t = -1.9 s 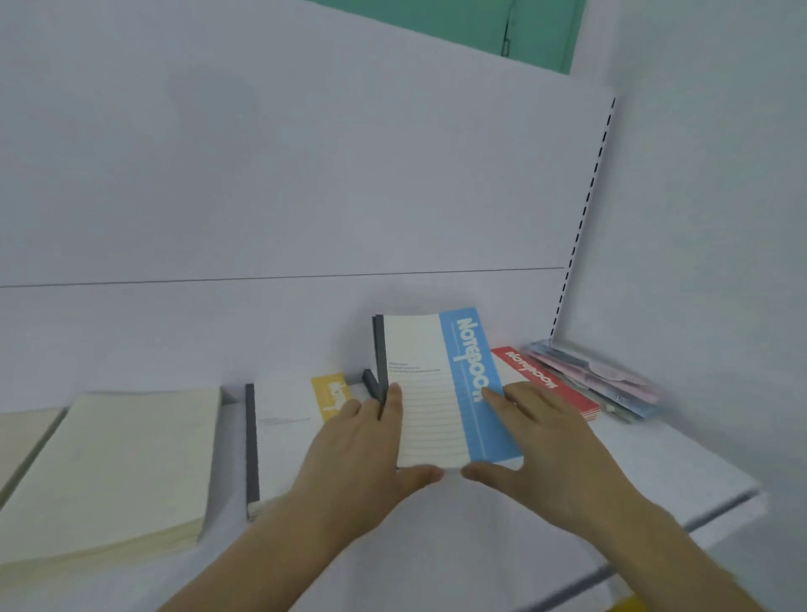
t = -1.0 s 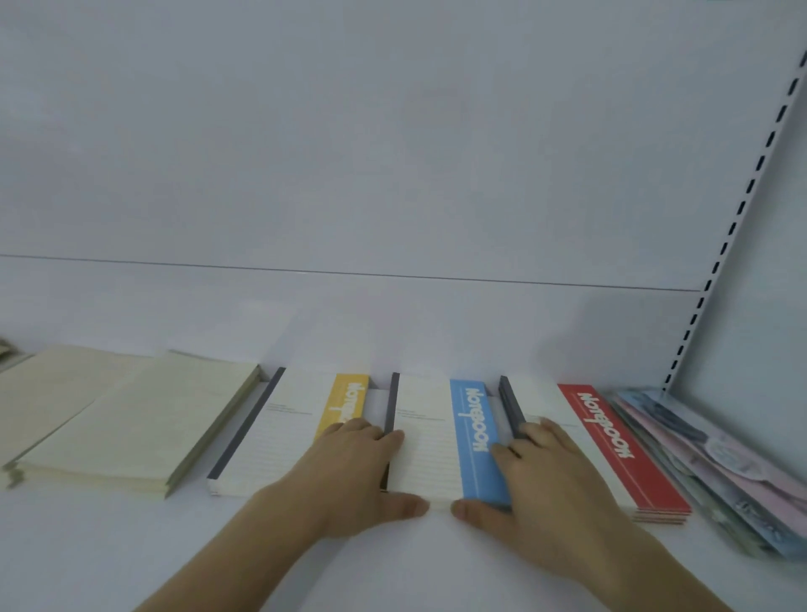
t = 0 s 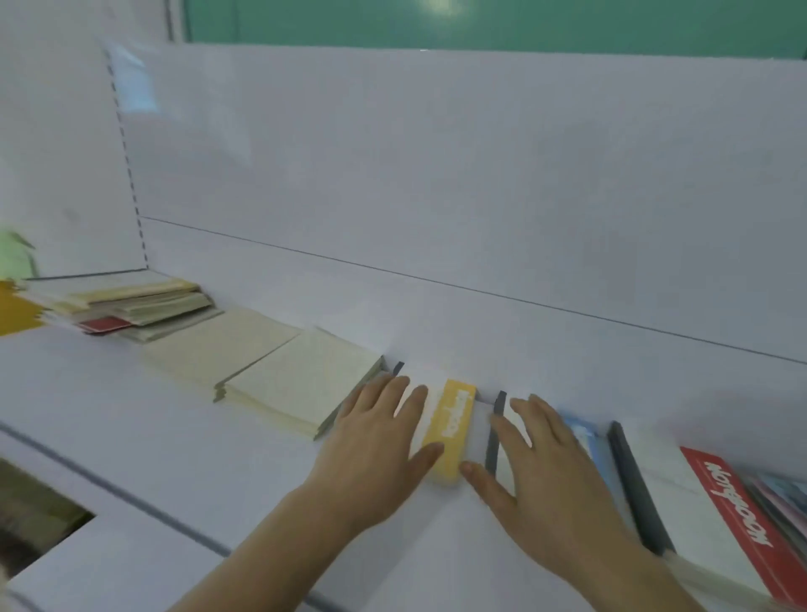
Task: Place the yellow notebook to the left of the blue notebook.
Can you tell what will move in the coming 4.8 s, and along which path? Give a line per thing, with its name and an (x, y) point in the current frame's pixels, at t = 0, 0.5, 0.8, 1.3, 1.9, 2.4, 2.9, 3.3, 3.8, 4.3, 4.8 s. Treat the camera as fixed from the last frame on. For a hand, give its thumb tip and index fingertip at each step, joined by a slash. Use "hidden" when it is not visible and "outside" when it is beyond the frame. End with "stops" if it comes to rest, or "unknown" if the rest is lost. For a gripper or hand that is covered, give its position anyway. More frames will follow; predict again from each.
yellow and white notebook: (111, 286) (111, 286) (111, 286) (111, 286) (119, 284) (90, 239) (91, 247) (93, 241) (47, 206) hidden hidden
yellow and white notebook: hidden hidden hidden hidden hidden (45, 286) (85, 286) (88, 224) (26, 222) (24, 230) (51, 256)
left hand: (442, 443)/(420, 396) (76, 419)/(87, 363) outside (54, 282)/(58, 257) (60, 278)/(94, 282) (52, 233)/(66, 218) (46, 235)/(59, 217) (45, 231)/(55, 211) (12, 220)/(22, 204) (27, 241)/(31, 207) (59, 280)/(58, 230)
right hand: (466, 458)/(490, 428) (88, 430)/(178, 380) outside/(100, 348) (99, 281)/(124, 293) (134, 278)/(141, 292) (90, 225)/(86, 241) (116, 290)/(139, 297) (130, 239)/(140, 238) (80, 251)/(89, 254) (47, 260)/(91, 250) (64, 323)/(89, 273)

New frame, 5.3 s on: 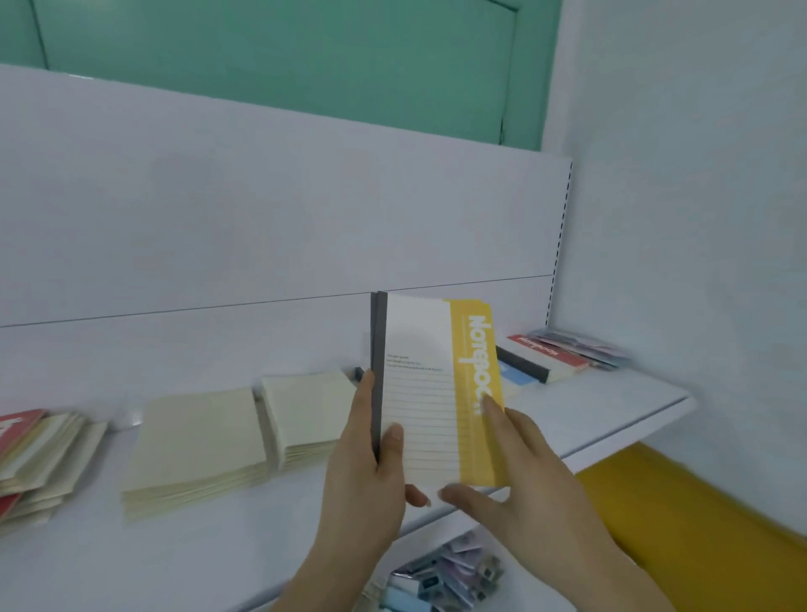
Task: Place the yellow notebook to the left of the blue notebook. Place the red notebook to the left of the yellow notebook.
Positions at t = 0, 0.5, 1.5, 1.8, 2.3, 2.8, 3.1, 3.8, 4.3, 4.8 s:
yellow and white notebook: (436, 389) (443, 358) (418, 385) stops
red and white notebook: (13, 429) (13, 429) (13, 429) (13, 429) (13, 429) (13, 429) (13, 429) (13, 429) (11, 453) outside
left hand: (392, 425)/(378, 362) (438, 384)/(416, 342) (429, 412)/(394, 402) (425, 417)/(391, 399) (429, 405)/(393, 372) (356, 409)/(322, 399) (157, 496)/(122, 474) outside outside outside
right hand: (440, 487)/(486, 380) (460, 403)/(480, 368) (450, 404)/(442, 387) (451, 410)/(436, 380) (456, 397)/(436, 371) (399, 409)/(374, 375) (231, 487)/(225, 429) outside/(23, 449) outside/(16, 447) outside

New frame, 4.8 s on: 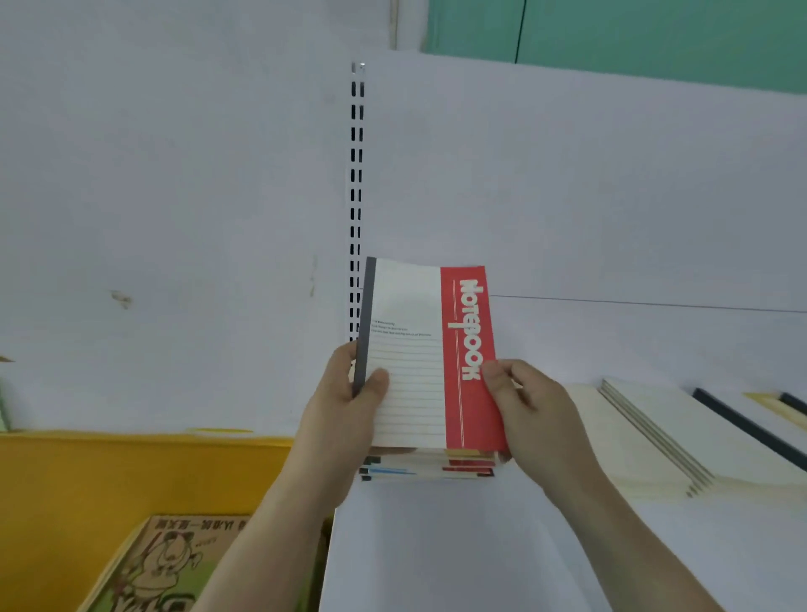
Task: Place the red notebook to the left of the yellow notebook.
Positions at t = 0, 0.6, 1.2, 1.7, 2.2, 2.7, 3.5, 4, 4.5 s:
red and white notebook: (429, 357) (360, 371) (368, 353) hidden hidden hidden hidden hidden hidden
red and white notebook: hidden (459, 405) (458, 349) (530, 391) outside outside outside outside outside
left hand: (381, 367)/(378, 341) (324, 386)/(306, 343) (356, 379)/(355, 335) (487, 410)/(457, 355) outside outside outside outside outside
right hand: (492, 358)/(478, 376) (482, 392)/(495, 412) (508, 375)/(500, 377) (582, 439)/(584, 406) outside outside outside outside outside

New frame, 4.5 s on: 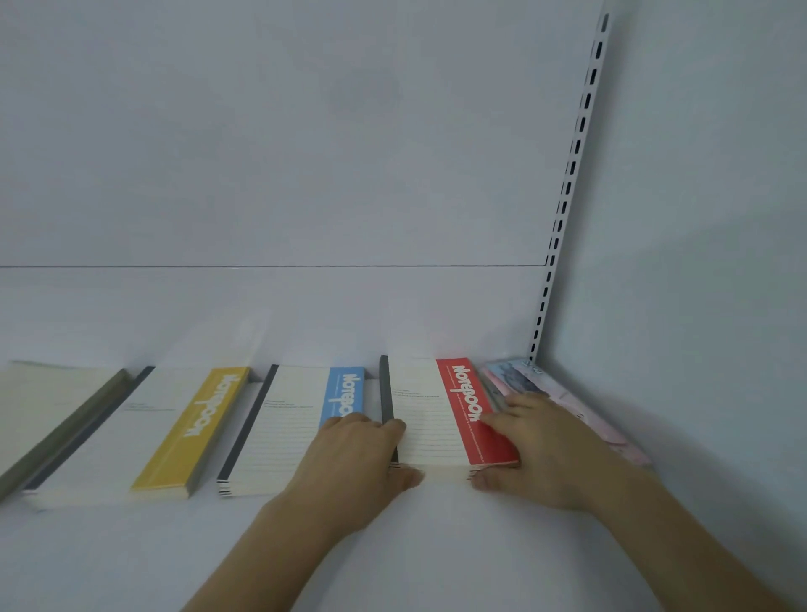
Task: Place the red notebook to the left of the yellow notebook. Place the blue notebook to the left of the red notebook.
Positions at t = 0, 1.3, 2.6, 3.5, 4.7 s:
left hand: (423, 457)/(395, 440) (184, 503)/(166, 443) outside outside outside
right hand: (468, 482)/(480, 431) (220, 511)/(280, 410) outside outside outside

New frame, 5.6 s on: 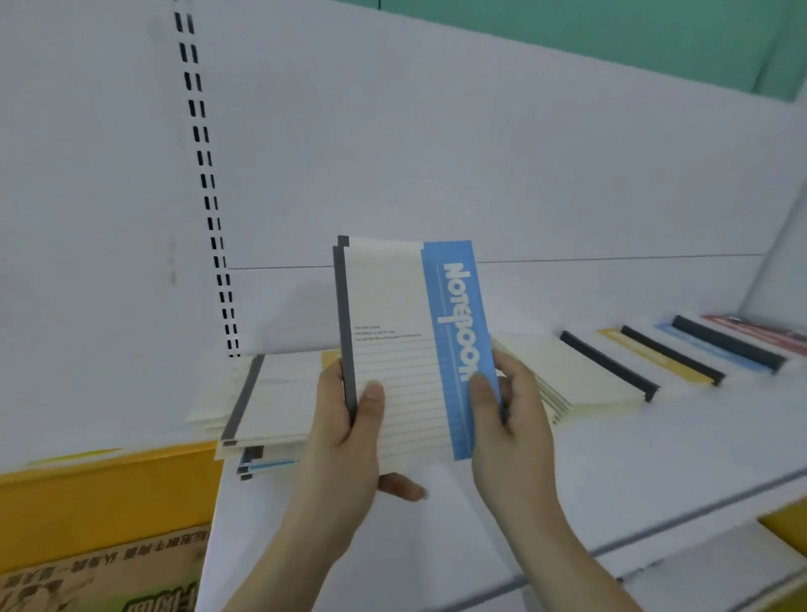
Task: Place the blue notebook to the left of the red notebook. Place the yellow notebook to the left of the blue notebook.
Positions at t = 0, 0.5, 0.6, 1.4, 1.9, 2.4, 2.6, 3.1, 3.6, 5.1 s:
blue and white notebook: (416, 353) (751, 395) outside (799, 343) (730, 348) (725, 348) stops
yellow and white notebook: (290, 396) (290, 396) (290, 396) (290, 396) (290, 396) (290, 396) (290, 396) (290, 396) (290, 396) (321, 391)
left hand: (375, 382)/(371, 350) (683, 401)/(690, 404) (761, 403)/(764, 402) outside/(756, 337) (753, 381)/(703, 359) (736, 375)/(695, 361) (733, 377)/(694, 358) (754, 368)/(713, 341) (753, 392)/(686, 375) (380, 430)/(335, 405)
right hand: (479, 375)/(479, 353) (797, 454)/outside outside outside (769, 375)/(747, 363) (768, 372)/(729, 351) (759, 373)/(722, 347) (767, 359)/(730, 344) (784, 389)/(710, 349) (365, 397)/(393, 432)

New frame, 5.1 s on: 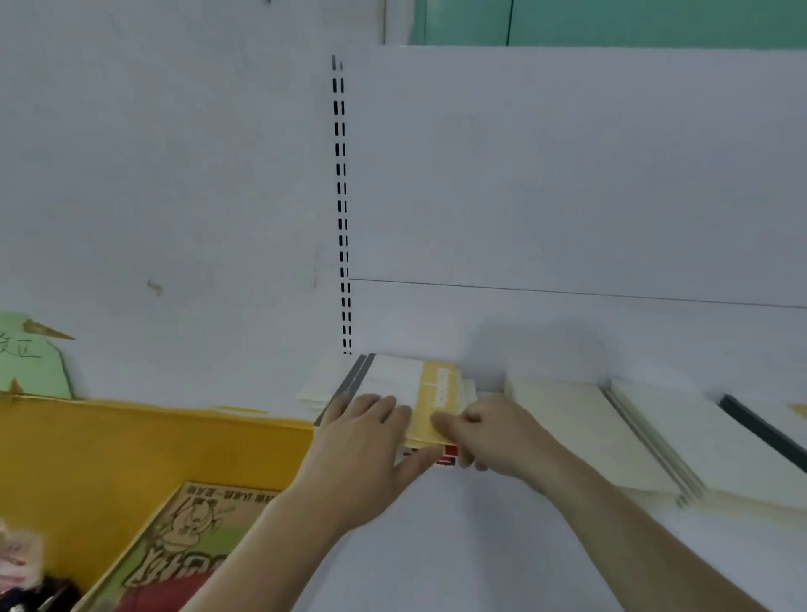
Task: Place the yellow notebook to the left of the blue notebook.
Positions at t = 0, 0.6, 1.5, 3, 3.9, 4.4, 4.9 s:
yellow and white notebook: (403, 397) (397, 349) (325, 355) hidden hidden hidden hidden
yellow and white notebook: hidden hidden (464, 332) outside outside outside outside
left hand: (439, 445)/(410, 412) (365, 362)/(363, 360) (293, 366)/(295, 349) outside outside outside outside
right hand: (437, 411)/(460, 453) (462, 384)/(452, 400) (520, 342)/(513, 345) outside outside outside outside

